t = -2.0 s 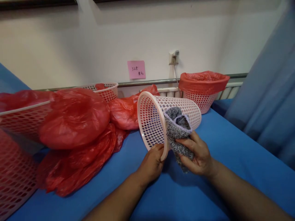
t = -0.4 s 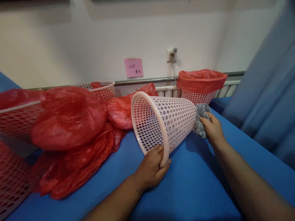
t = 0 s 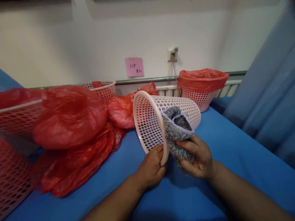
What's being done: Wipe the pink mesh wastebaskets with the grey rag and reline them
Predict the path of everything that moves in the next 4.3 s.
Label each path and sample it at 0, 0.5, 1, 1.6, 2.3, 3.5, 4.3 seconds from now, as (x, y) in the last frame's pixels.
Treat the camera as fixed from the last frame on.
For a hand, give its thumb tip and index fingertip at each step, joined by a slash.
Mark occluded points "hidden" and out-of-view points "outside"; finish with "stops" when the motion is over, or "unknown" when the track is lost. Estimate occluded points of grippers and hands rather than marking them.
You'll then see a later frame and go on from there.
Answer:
grey rag: (178, 133) (196, 114) (166, 140) (190, 118) (193, 117) (178, 132) (195, 117)
left hand: (168, 162)/(179, 152) (163, 156)/(175, 149) (163, 155)/(166, 150) (165, 160)/(174, 152) (161, 161)/(175, 151) (169, 166)/(178, 154) (167, 168)/(177, 160)
right hand: (182, 157)/(174, 144) (195, 121)/(195, 110) (179, 165)/(163, 158) (191, 129)/(189, 116) (194, 126)/(193, 114) (186, 155)/(176, 143) (195, 124)/(193, 112)

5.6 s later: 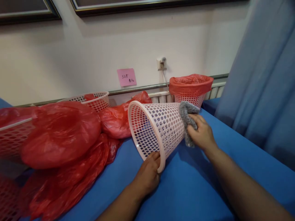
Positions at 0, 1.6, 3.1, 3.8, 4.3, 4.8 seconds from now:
grey rag: (188, 120) (170, 135) (192, 117) (160, 144) (195, 119) (170, 135)
left hand: (159, 168)/(173, 154) (164, 167)/(169, 152) (161, 164)/(170, 154) (162, 166)/(164, 153) (164, 168)/(172, 153) (170, 171)/(174, 156)
right hand: (189, 127)/(186, 116) (179, 155)/(168, 142) (192, 123)/(191, 115) (173, 170)/(158, 159) (194, 122)/(193, 114) (179, 160)/(167, 146)

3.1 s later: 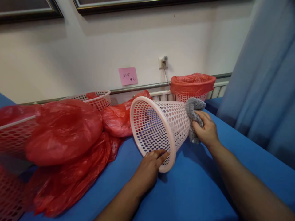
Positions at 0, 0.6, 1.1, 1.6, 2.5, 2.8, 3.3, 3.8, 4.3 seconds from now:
grey rag: (194, 117) (162, 142) (197, 118) (172, 134) (175, 134) (178, 126) (176, 128) (177, 126) (173, 132)
left hand: (162, 163)/(171, 153) (163, 164)/(165, 151) (165, 166)/(174, 152) (171, 169)/(175, 154) (169, 169)/(177, 155) (166, 163)/(168, 147) (163, 169)/(174, 153) (165, 166)/(171, 150) (167, 172)/(179, 163)
right hand: (194, 123)/(193, 114) (174, 169)/(160, 157) (195, 121)/(195, 113) (181, 158)/(169, 145) (183, 155)/(174, 141) (181, 136)/(176, 125) (183, 147)/(174, 134) (182, 141)/(175, 129) (182, 155)/(172, 142)

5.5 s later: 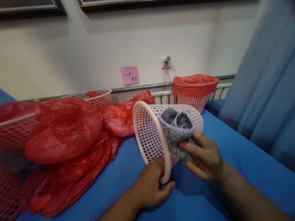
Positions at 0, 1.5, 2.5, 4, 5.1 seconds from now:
pink mesh wastebasket: (164, 134) (157, 132) (161, 130) (158, 131) (163, 133)
grey rag: (178, 133) (181, 127) (201, 122) (169, 147) (201, 122)
left hand: (174, 184)/(179, 162) (170, 177)/(174, 154) (164, 171)/(177, 157) (170, 171)/(174, 154) (165, 172)/(178, 160)
right hand: (186, 156)/(177, 144) (187, 140)/(181, 129) (198, 121)/(198, 114) (181, 169)/(167, 160) (198, 123)/(197, 115)

